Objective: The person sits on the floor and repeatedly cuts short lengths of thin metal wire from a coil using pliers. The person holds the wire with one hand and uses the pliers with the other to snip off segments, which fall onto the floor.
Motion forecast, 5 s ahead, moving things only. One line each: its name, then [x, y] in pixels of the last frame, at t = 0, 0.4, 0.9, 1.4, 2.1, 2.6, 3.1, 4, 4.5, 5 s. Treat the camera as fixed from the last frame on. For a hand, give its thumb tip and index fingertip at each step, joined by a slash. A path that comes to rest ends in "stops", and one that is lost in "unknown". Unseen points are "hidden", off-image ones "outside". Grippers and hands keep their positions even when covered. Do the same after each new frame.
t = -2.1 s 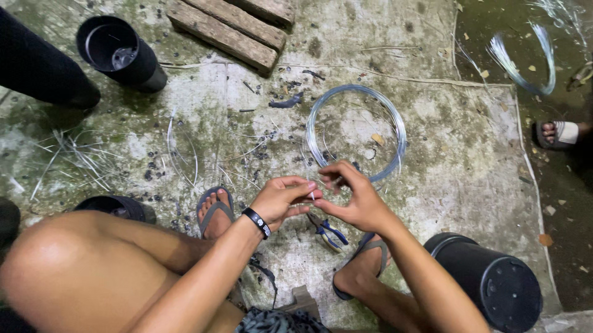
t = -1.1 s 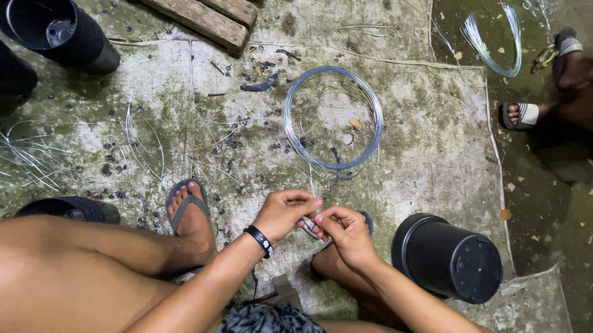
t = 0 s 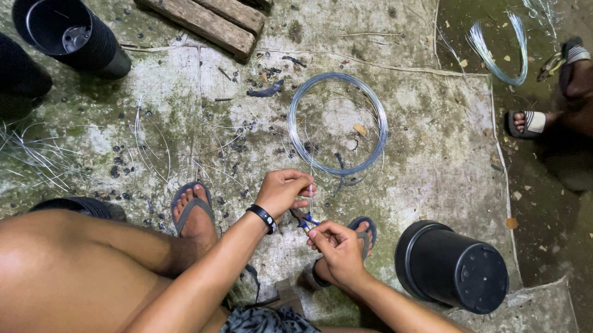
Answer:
length of thin silver wire: [310, 197] [312, 198] [311, 194] [311, 195] [295, 204] [292, 205] [298, 206] [295, 202] [326, 186] [327, 187]
left hand: [310, 179]/[312, 181] [311, 174]/[315, 176] [313, 158]/[317, 163] [317, 151]/[320, 159] [311, 143]/[310, 149] [310, 139]/[309, 145] [329, 135]/[327, 141] [333, 135]/[330, 139] [331, 136]/[329, 139] [317, 152]/[316, 158]
right hand: [312, 235]/[310, 236] [313, 238]/[310, 240] [313, 241]/[311, 244] [310, 252]/[308, 256] [299, 278]/[301, 281] [296, 287]/[299, 288] [299, 297]/[304, 298] [307, 286]/[312, 287] [301, 263]/[301, 257] [305, 243]/[313, 225]

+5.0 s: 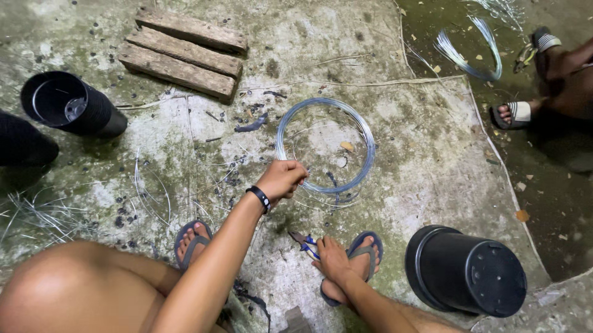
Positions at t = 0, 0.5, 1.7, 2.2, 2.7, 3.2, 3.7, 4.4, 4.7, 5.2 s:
blue-handled pliers: [307, 244] [317, 208] [322, 193] [322, 192] [321, 192] [324, 192] [366, 173] [378, 167] [337, 181] [309, 208]
length of thin silver wire: [320, 203] [301, 208] [307, 199] [307, 200] [306, 200] [307, 202] [314, 207] [238, 178] [236, 196] [297, 195]
left hand: [305, 172]/[305, 178] [298, 177]/[299, 184] [305, 183]/[306, 188] [305, 184]/[306, 189] [304, 185]/[304, 190] [306, 184]/[307, 189] [301, 187]/[298, 194] [241, 176]/[233, 170] [241, 195]/[239, 188] [303, 188]/[305, 193]
right hand: [313, 264]/[319, 244] [320, 220]/[317, 217] [323, 207]/[319, 197] [321, 203]/[321, 205] [318, 203]/[317, 195] [322, 201]/[324, 205] [366, 177]/[357, 180] [380, 169]/[367, 172] [335, 187]/[334, 196] [308, 218]/[308, 207]

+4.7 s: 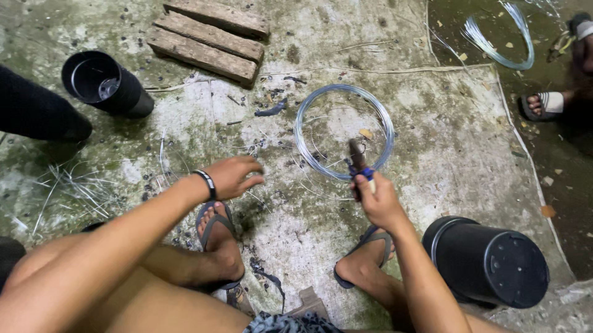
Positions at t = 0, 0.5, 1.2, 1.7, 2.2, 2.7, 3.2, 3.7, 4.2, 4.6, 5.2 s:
blue-handled pliers: [360, 169] [332, 194] [322, 202] [323, 206] [308, 252] [312, 256] stops
length of thin silver wire: [259, 180] [320, 182] [316, 184] [310, 181] [325, 206] [327, 208] [339, 172] [321, 165] [307, 167] [326, 160] [317, 157]
left hand: [264, 180]/[263, 173] [326, 175]/[328, 180] [318, 180]/[318, 182] [312, 171]/[308, 173] [312, 193]/[310, 190] [311, 186]/[309, 184] [308, 143]/[309, 147] [315, 136]/[320, 148] [301, 125]/[309, 136] [317, 156]/[318, 150] [311, 145]/[314, 140]
right hand: [358, 176]/[356, 185] [329, 204]/[330, 194] [317, 211]/[322, 204] [322, 215]/[323, 213] [314, 264]/[316, 245] [346, 190]/[348, 173] [392, 167]/[386, 162] [326, 184]/[321, 180] [311, 194]/[305, 183] [330, 183]/[327, 173] [321, 191]/[317, 178]

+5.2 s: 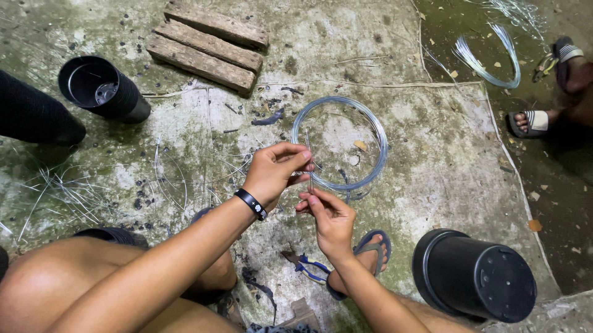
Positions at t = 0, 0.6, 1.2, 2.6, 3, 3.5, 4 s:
left hand: [304, 155]/[307, 151] [302, 156]/[305, 154] [312, 167]/[308, 145] [305, 160]/[308, 160] [300, 155]/[303, 155] [288, 137]/[291, 140] [288, 136]/[290, 139]

